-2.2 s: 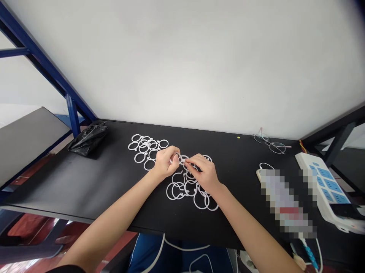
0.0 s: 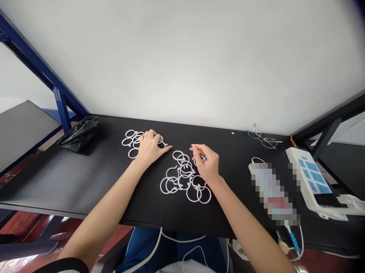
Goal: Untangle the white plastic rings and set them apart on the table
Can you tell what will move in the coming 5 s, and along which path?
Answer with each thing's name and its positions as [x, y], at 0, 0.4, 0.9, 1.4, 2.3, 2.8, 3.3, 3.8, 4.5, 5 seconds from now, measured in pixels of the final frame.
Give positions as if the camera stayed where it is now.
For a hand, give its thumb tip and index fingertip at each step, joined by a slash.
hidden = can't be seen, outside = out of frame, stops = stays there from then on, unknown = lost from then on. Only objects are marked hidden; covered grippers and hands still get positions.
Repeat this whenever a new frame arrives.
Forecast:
white plastic ring: hidden hidden hidden hidden [181, 157] [178, 153] [175, 146] [171, 143] [184, 159] [178, 151]
left hand: [170, 146]/[162, 142] [170, 144]/[166, 141] [173, 154]/[178, 157] [175, 154]/[178, 158] [178, 153]/[182, 155] [177, 148]/[179, 149] [173, 141]/[174, 141] [175, 141]/[174, 142] [186, 160]/[187, 154] [180, 146]/[183, 147]
right hand: [196, 148]/[190, 148] [195, 149]/[191, 149] [194, 150]/[190, 150] [191, 151]/[187, 151] [189, 156]/[184, 153] [192, 151]/[188, 150] [192, 151]/[189, 150] [193, 151]/[189, 150] [196, 149]/[193, 146] [196, 148]/[194, 148]

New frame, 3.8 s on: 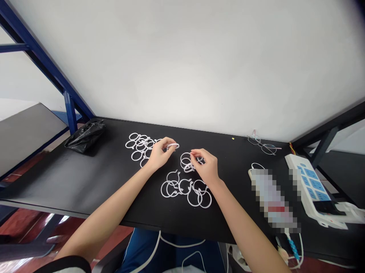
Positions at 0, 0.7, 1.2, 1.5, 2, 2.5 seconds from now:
white plastic ring: [173, 146] [185, 163] [179, 154] [179, 151] [179, 149] [177, 147]
left hand: [176, 145]/[175, 145] [187, 164]/[188, 158] [181, 149]/[184, 151] [179, 146]/[181, 147] [178, 145]/[180, 145] [176, 143]/[177, 142]

